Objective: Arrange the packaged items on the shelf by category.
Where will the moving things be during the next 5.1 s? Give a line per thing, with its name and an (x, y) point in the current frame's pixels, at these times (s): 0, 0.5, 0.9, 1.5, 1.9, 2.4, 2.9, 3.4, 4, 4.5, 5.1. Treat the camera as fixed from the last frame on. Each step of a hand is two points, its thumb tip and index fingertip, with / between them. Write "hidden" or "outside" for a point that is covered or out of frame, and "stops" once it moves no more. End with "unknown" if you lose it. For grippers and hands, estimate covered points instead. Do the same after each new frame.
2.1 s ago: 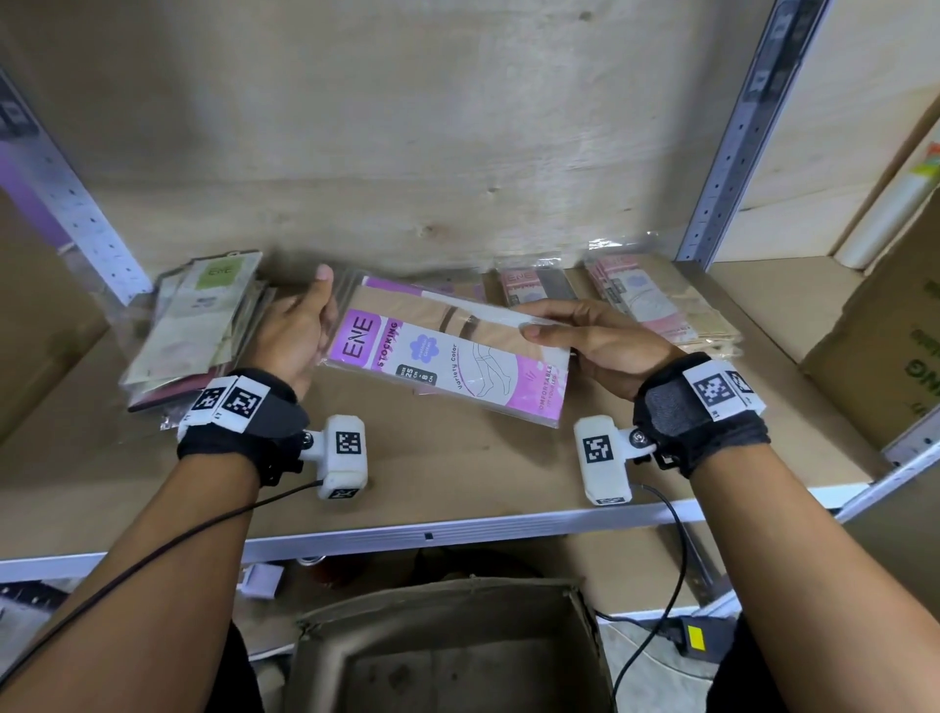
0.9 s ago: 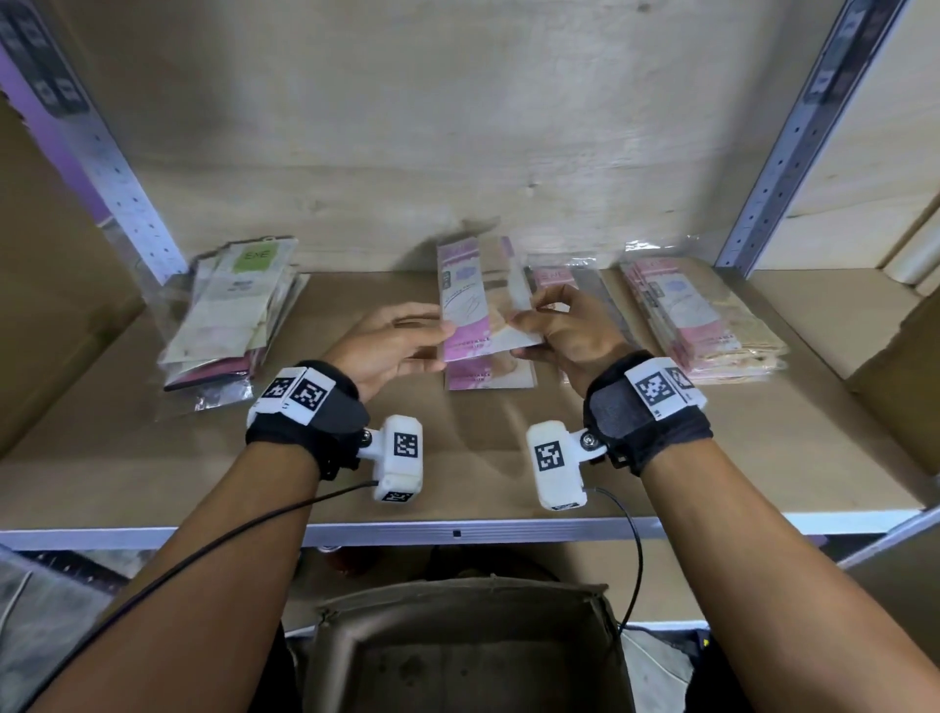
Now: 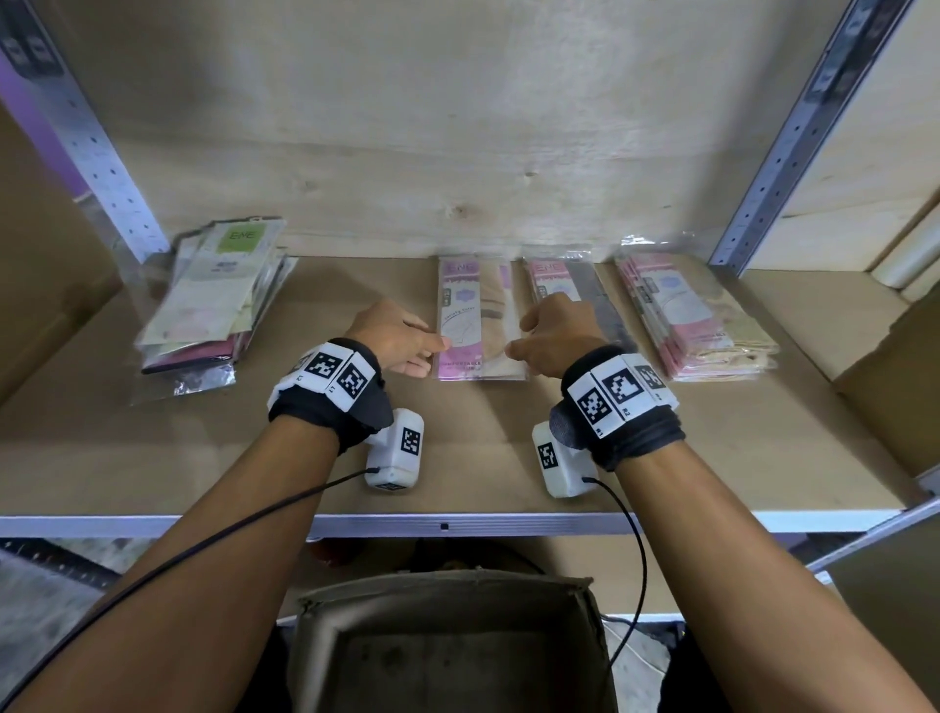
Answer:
purple-label beige stocking packet: (479, 316) (479, 316) (468, 296) stops
green packet with pink sock picture: (213, 281) (213, 281) (213, 281) (213, 281) (225, 285) (233, 274) (282, 282) (326, 294) (422, 311) (427, 318) (440, 309)
left hand: (452, 345)/(437, 337) (452, 346)/(438, 338) (350, 299)/(349, 295) (172, 304)/(170, 315) (181, 311)/(182, 310) (199, 319)/(214, 314) (242, 246)/(252, 279) (286, 269)/(292, 265) (339, 265)/(337, 266) (326, 257)/(338, 273) (389, 267)/(405, 282)
right hand: (512, 345)/(528, 331) (508, 348)/(527, 332) (456, 331)/(455, 316) (239, 296)/(251, 301) (254, 327)/(275, 334) (303, 284)/(296, 307) (342, 297)/(347, 299) (427, 325)/(412, 284) (501, 306)/(492, 293) (503, 317)/(493, 305) (507, 326)/(512, 310)

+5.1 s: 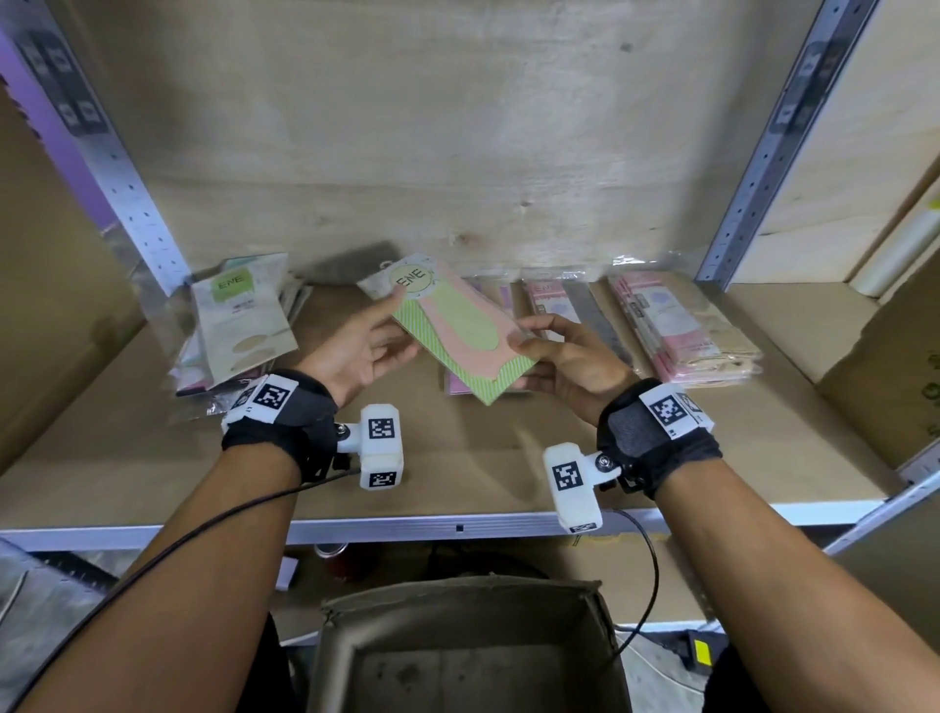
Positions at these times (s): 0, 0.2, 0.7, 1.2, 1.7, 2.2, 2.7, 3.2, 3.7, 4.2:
green packet with pink sock picture: (451, 326) (454, 333) (419, 359) (357, 350) (348, 382) (367, 343) (364, 335) (340, 345) stops
green packet with orange sock picture: (242, 319) (242, 319) (242, 319) (242, 319) (242, 319) (242, 319) (242, 319) (242, 319) (238, 323) (250, 297)
left hand: (403, 291)/(416, 305) (443, 347)/(449, 337) (387, 365)/(403, 357) (344, 394)/(337, 371) (347, 401)/(331, 400) (379, 363)/(352, 347) (378, 359)/(353, 342) (288, 307)/(292, 295) (184, 327)/(182, 320) (201, 242)/(225, 273)
right hand: (510, 342)/(515, 327) (504, 354)/(517, 335) (457, 379)/(480, 376) (409, 383)/(408, 373) (386, 406)/(401, 382) (392, 370)/(407, 359) (398, 360)/(408, 354) (375, 324)/(366, 324) (281, 351)/(287, 352) (328, 322)/(332, 315)

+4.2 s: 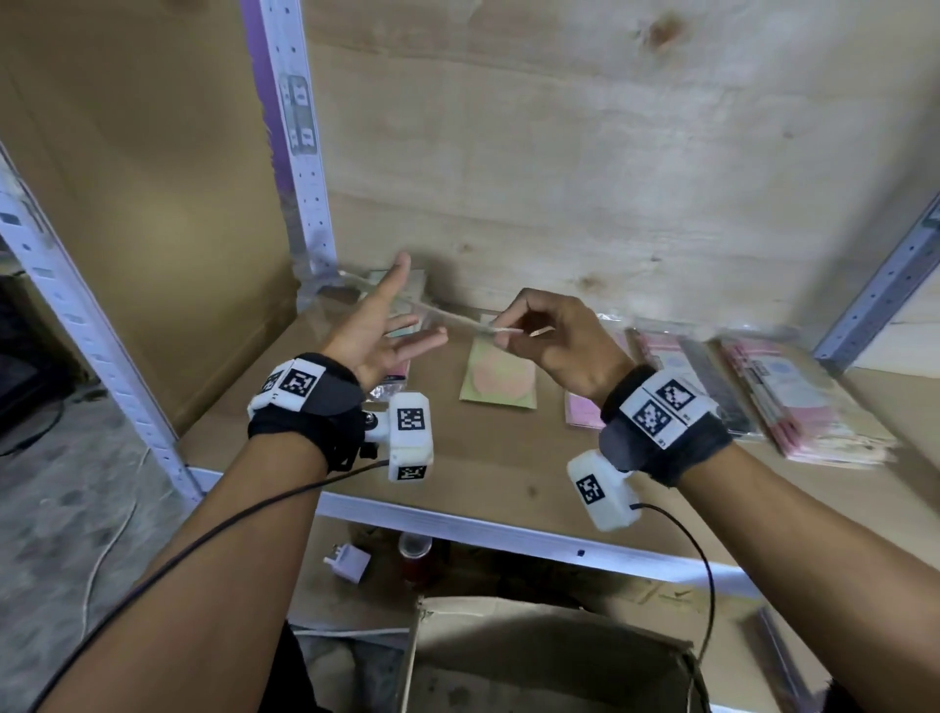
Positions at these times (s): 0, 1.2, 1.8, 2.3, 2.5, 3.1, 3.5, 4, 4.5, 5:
green packet with orange sock picture: (426, 307) (591, 395) (601, 376) (580, 357) (551, 328) (509, 345) (508, 354) (500, 337) stops
left hand: (417, 258)/(410, 284) (518, 322)/(521, 329) (512, 307)/(526, 327) (545, 379)/(538, 366) (507, 352)/(494, 337) (476, 383)/(470, 358) (479, 385)/(474, 363) (456, 338)/(454, 334) (355, 335)/(340, 320) (365, 356)/(367, 355)
right hand: (501, 340)/(504, 335) (642, 401)/(634, 387) (642, 387)/(636, 376) (596, 396)/(601, 376) (561, 376)/(577, 363) (505, 389)/(528, 373) (509, 389)/(530, 370) (518, 381)/(535, 367) (425, 346)/(425, 342) (414, 346)/(420, 355)

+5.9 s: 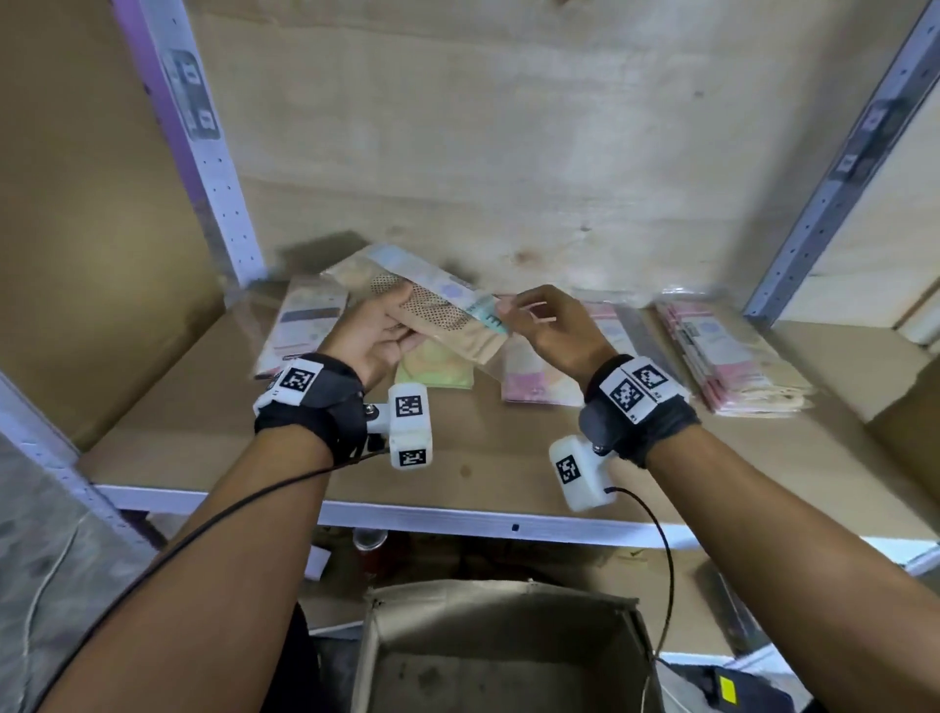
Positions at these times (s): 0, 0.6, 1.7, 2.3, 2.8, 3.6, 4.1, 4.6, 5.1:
blue-label fishnet stocking packet: (421, 301) (523, 341) (513, 343) (517, 352) (527, 350) (530, 349) (530, 333) (540, 330) (550, 336)
left hand: (415, 289)/(418, 291) (453, 273)/(479, 293) (508, 335)/(505, 322) (435, 296)/(443, 312) (440, 301)/(453, 313) (469, 308)/(508, 331) (442, 287)/(484, 322) (534, 333)/(532, 346) (518, 353)/(508, 335)
right hand: (498, 304)/(510, 308) (608, 348)/(595, 339) (570, 370)/(556, 331) (588, 355)/(581, 331) (603, 350)/(591, 347) (608, 349)/(602, 353) (607, 349)/(596, 344) (592, 353)/(601, 343) (576, 373)/(588, 354)

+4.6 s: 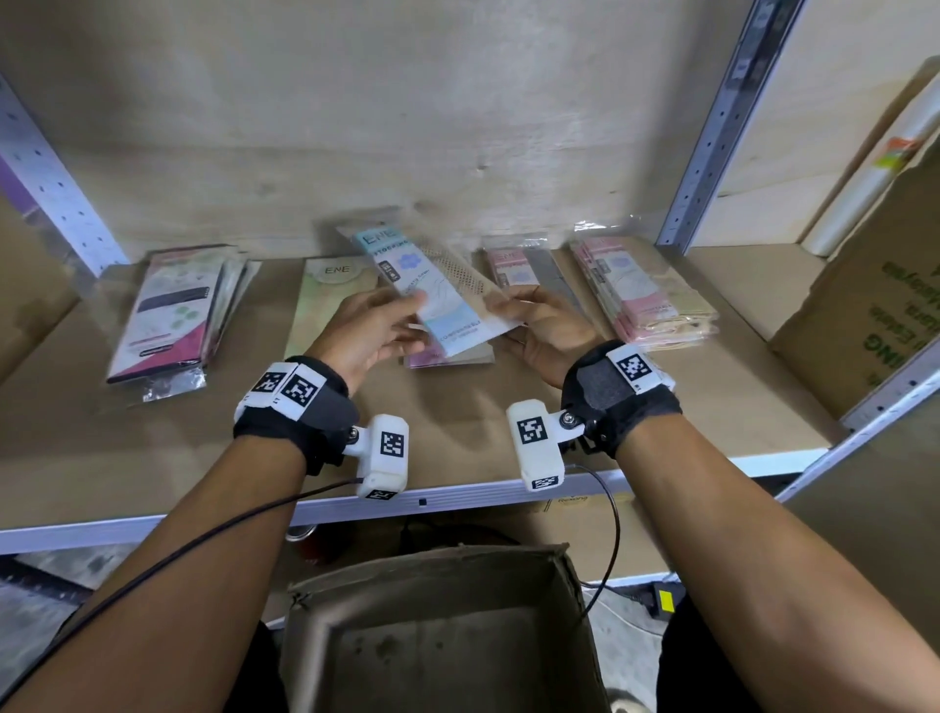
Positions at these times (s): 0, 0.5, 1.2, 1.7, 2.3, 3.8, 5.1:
blue-label fishnet stocking packet: (430, 287) (446, 291) (444, 301) (444, 302) (430, 259) stops
pink-label black stocking packet: (169, 313) (169, 313) (169, 313) (169, 313) (169, 313) (243, 268) (406, 299)
left hand: (422, 291)/(428, 305) (414, 315)/(404, 295) (416, 337)/(403, 313) (418, 339)/(408, 319) (337, 295)/(330, 282) (190, 306)/(179, 291) (291, 260)/(300, 270)
right hand: (488, 305)/(499, 292) (479, 328)/(491, 306) (479, 338)/(484, 323) (484, 335)/(485, 326) (470, 291)/(460, 293) (284, 233)/(267, 247) (472, 278)/(476, 283)

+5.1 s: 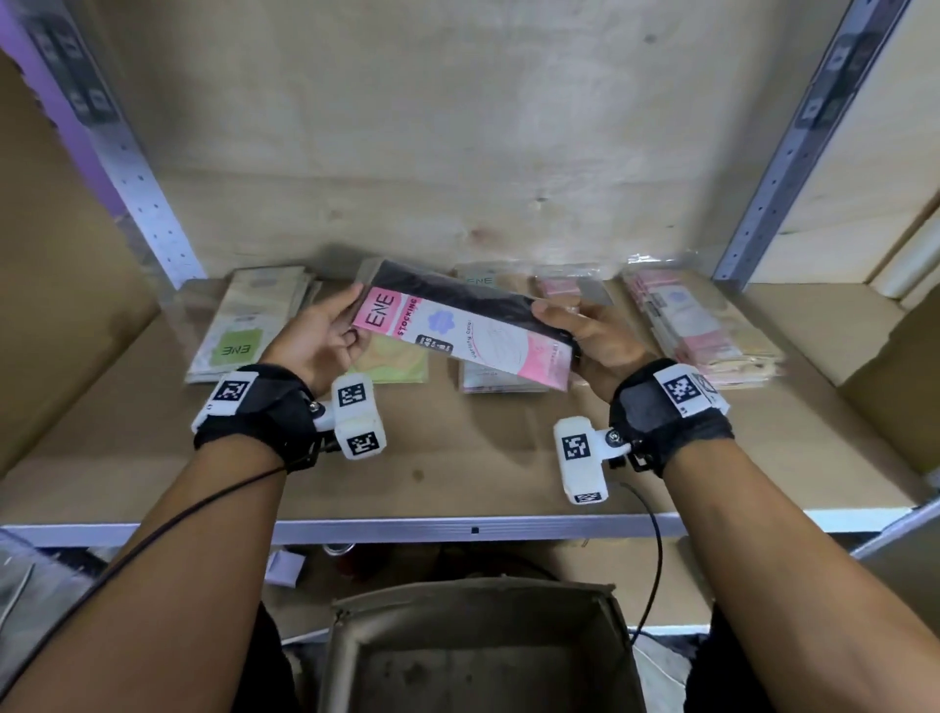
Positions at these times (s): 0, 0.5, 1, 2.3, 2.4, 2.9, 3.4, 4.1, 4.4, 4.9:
pink-label black stocking packet: (464, 325) (481, 346) (466, 343) (467, 312) (457, 317) (424, 322) (543, 283) (595, 322) stops
left hand: (361, 284)/(369, 294) (377, 327)/(401, 333) (353, 270)/(381, 322) (383, 319)/(400, 342) (400, 315)/(416, 346) (404, 372)/(402, 366) (527, 324)/(516, 315) unknown
right hand: (533, 308)/(534, 313) (543, 319)/(544, 324) (536, 327)/(534, 321) (519, 346)/(515, 313) (511, 353)/(507, 318) (459, 360)/(470, 333) (577, 326)/(586, 313) (638, 349)/(643, 338) (638, 350)/(647, 339) (624, 315)/(622, 303)

